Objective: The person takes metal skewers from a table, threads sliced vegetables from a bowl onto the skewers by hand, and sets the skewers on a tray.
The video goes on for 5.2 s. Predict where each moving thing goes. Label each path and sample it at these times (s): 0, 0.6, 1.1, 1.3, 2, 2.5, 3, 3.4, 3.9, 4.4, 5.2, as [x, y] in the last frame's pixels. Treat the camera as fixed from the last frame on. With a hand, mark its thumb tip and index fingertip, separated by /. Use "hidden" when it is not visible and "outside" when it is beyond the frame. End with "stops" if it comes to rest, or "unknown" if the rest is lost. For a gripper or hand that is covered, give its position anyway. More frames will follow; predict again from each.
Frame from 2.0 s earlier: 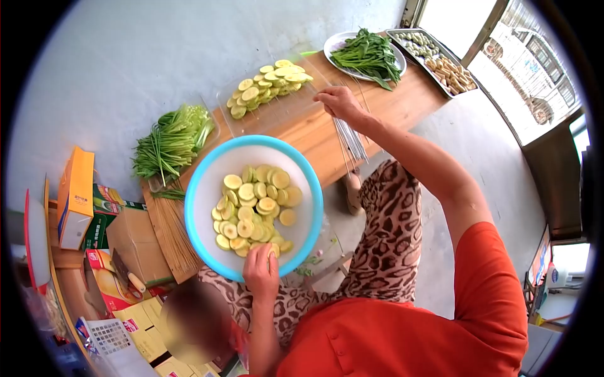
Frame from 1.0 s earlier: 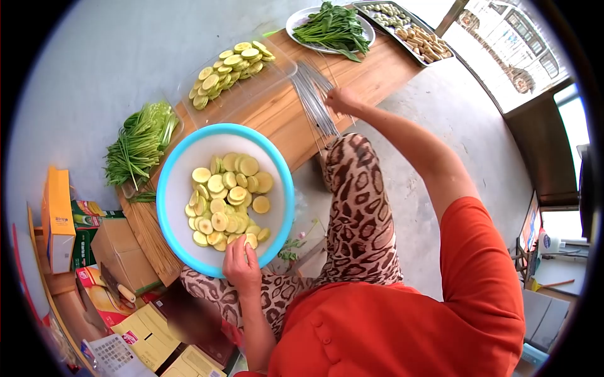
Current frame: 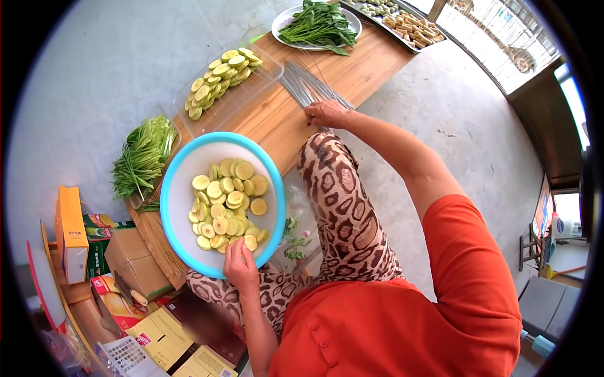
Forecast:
thin metal skewer: hidden hidden [322, 109] [324, 114] [242, 234] [278, 189] [279, 192] [278, 197] [273, 221] [281, 224] [282, 222]
zucchini slice: [247, 243] [248, 244] [247, 246] [232, 247] [242, 236] hidden hidden hidden hidden hidden hidden
pale round zucchini slice: hidden hidden hidden hidden hidden hidden hidden hidden [190, 226] [159, 277] [161, 295]
left hand: [243, 247]/[242, 240] [243, 246]/[242, 240] [243, 248]/[241, 241] [235, 246]/[234, 238] [251, 244]/[260, 238] [208, 216]/[204, 210] [218, 196]/[213, 182] [221, 200]/[214, 186] [183, 234]/[190, 220] [156, 286]/[157, 270] [158, 305]/[156, 289]
right hand: [314, 121]/[312, 118] [325, 115]/[328, 113] [323, 111]/[326, 116] [326, 111]/[330, 116] [227, 212]/[232, 219] [252, 157]/[243, 168] [249, 160]/[242, 172] [249, 166]/[242, 179] [246, 201]/[241, 208] [249, 209]/[245, 215] [250, 206]/[247, 212]

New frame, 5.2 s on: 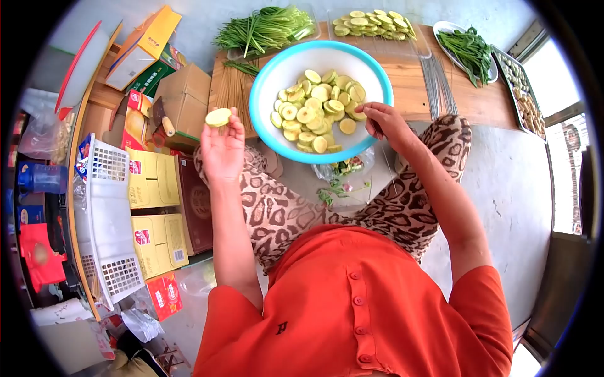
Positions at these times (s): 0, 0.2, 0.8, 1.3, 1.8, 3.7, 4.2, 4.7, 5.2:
thin metal skewer: [379, 140] [377, 135] [339, 126] [335, 127] [338, 129] [335, 131] [332, 127] [328, 122] [317, 112]
pale round zucchini slice: [218, 117] [235, 97] [278, 78] [287, 79] [289, 79] [283, 80] [291, 82] stops
left hand: [206, 123]/[218, 108] [221, 99]/[235, 89] [266, 76]/[278, 73] [272, 77]/[286, 74] [275, 76]/[287, 73] [275, 78]/[289, 72] [283, 79]/[296, 74] [287, 81]/[302, 75] [280, 79]/[297, 70]
right hand: [366, 108]/[357, 112] [364, 106]/[354, 109] [325, 103]/[314, 107] [320, 107]/[310, 110] [321, 108]/[311, 113] [317, 110]/[307, 115] [316, 107]/[306, 111] [313, 105]/[308, 110] [313, 103]/[305, 109]

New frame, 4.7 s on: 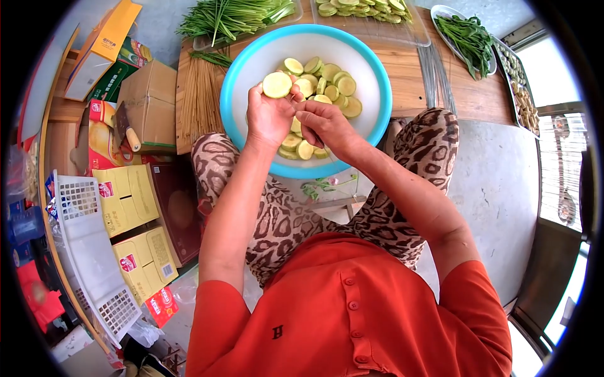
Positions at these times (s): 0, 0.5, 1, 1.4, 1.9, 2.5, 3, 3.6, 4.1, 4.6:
thin metal skewer: [319, 136] [306, 123] [306, 123] [344, 116] [374, 113] [357, 134] [370, 125] [360, 138] [349, 147] [348, 147]
pale round zucchini slice: [277, 85] [271, 84] [276, 83] [326, 64] [362, 61] [333, 93] [349, 80] [329, 99] [312, 107] [311, 108]
small zucchini slice: hidden hidden hidden hidden [292, 113] [276, 73] [297, 104] hidden hidden hidden
left hand: [266, 82]/[284, 74] [257, 81]/[278, 68] [256, 75]/[286, 65] [284, 68]/[297, 63] [293, 120]/[290, 100] [267, 71]/[278, 67] [302, 118]/[288, 106] [266, 73]/[279, 75] [252, 70]/[273, 64] [252, 71]/[273, 65]
right hand: [300, 114]/[294, 121] [300, 111]/[290, 117] [301, 119]/[293, 125] [336, 83]/[322, 90] [368, 80]/[354, 83] [349, 109]/[337, 117] [360, 98]/[345, 104] [345, 116]/[334, 126] [332, 127]/[321, 137] [331, 126]/[320, 136]

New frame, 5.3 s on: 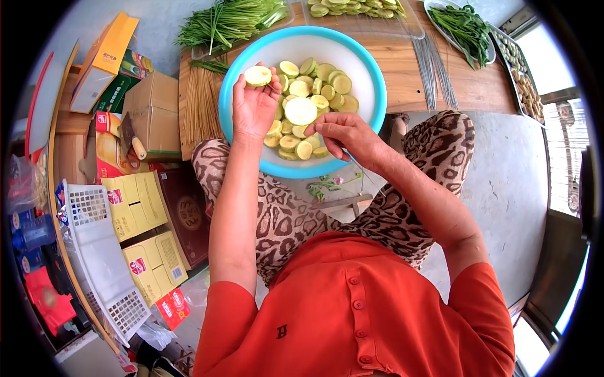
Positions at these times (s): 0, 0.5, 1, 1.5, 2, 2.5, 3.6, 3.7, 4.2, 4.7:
thin metal skewer: [340, 146] [330, 143] [324, 139] [314, 127] [297, 130] [312, 117] [405, 17] [404, 16] hidden hidden
pale round zucchini slice: [301, 111] [294, 107] [290, 103] [285, 95] [266, 96] [264, 92] outside stops
pale round zucchini slice: [258, 75] [261, 77] [264, 77] [266, 76] [242, 84] [242, 80] outside outside hidden hidden
left hand: [243, 75]/[262, 66] [245, 75]/[266, 66] [248, 75]/[270, 65] [250, 75]/[273, 66] [230, 82]/[247, 67] [223, 82]/[247, 69] [262, 72]/[283, 71] [263, 71]/[286, 70] [273, 71]/[297, 72] [281, 76]/[300, 79]
right hand: [320, 126]/[310, 138] [313, 123]/[304, 134] [307, 119]/[297, 129] [300, 112]/[291, 122] [296, 126]/[291, 128] [318, 122]/[315, 119] [419, 20]/[417, 24] [419, 18]/[416, 21] [423, 23]/[426, 25] [429, 84]/[435, 85]

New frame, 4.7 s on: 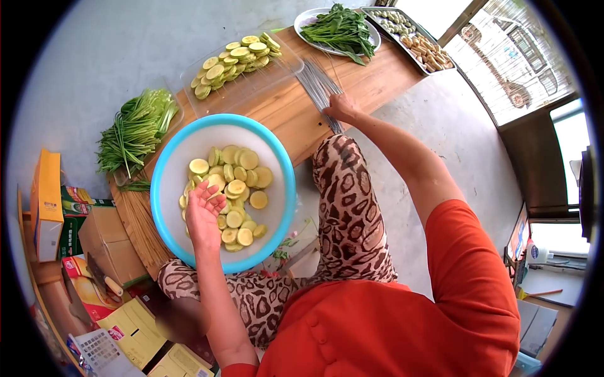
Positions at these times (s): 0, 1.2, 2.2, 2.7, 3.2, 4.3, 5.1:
thin metal skewer: hidden [269, 228] [257, 182] [253, 197] [252, 217] stops
zucchini slice with yellow seedy center: hidden hidden hidden [182, 182] [188, 199] [175, 198] [182, 198]
left hand: [190, 192]/[207, 183] [174, 201]/[187, 187] [231, 172]/[221, 175] [176, 182]/[181, 180] [201, 204]/[180, 188] [184, 203]/[169, 186] [189, 206]/[175, 185]
right hand: [326, 111]/[332, 107] [272, 232]/[277, 234] [246, 167]/[242, 173] [244, 187]/[242, 195] [237, 206]/[239, 215] [248, 209]/[245, 220] [245, 214]/[242, 225]

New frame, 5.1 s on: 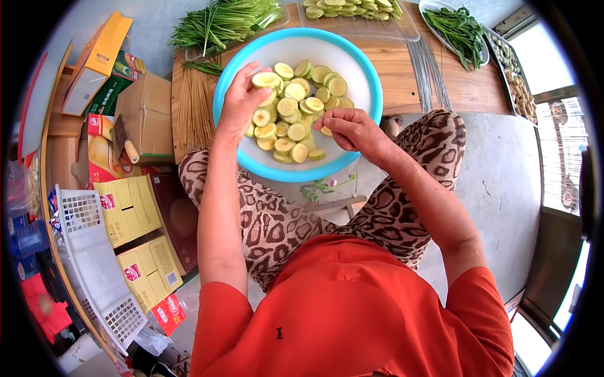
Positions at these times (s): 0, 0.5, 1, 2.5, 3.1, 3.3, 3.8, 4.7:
thin metal skewer: [330, 132] [323, 134] [317, 135] [376, 99] [383, 99] [363, 105] [331, 131] [327, 133]
zucchini slice with yellow seedy center: [265, 80] [259, 79] [248, 77] [358, 43] [363, 45] [338, 55] [288, 90] [284, 94]
green-edged zucchini slice: [284, 71] [284, 71] [284, 71] [285, 70] [292, 65] [272, 54] [244, 64] [247, 63]
left hand: [270, 89]/[263, 66] [240, 73]/[266, 65] [228, 75]/[252, 63] [291, 69]/[289, 74] [292, 62]/[289, 59] [266, 54]/[268, 48] [227, 71]/[232, 63] [242, 68]/[234, 54]
right hand: [328, 122]/[318, 131] [315, 122]/[306, 130] [310, 121]/[300, 130] [371, 70]/[358, 73] [377, 74]/[363, 77] [359, 82]/[346, 87] [318, 113]/[308, 123] [318, 116]/[308, 126]

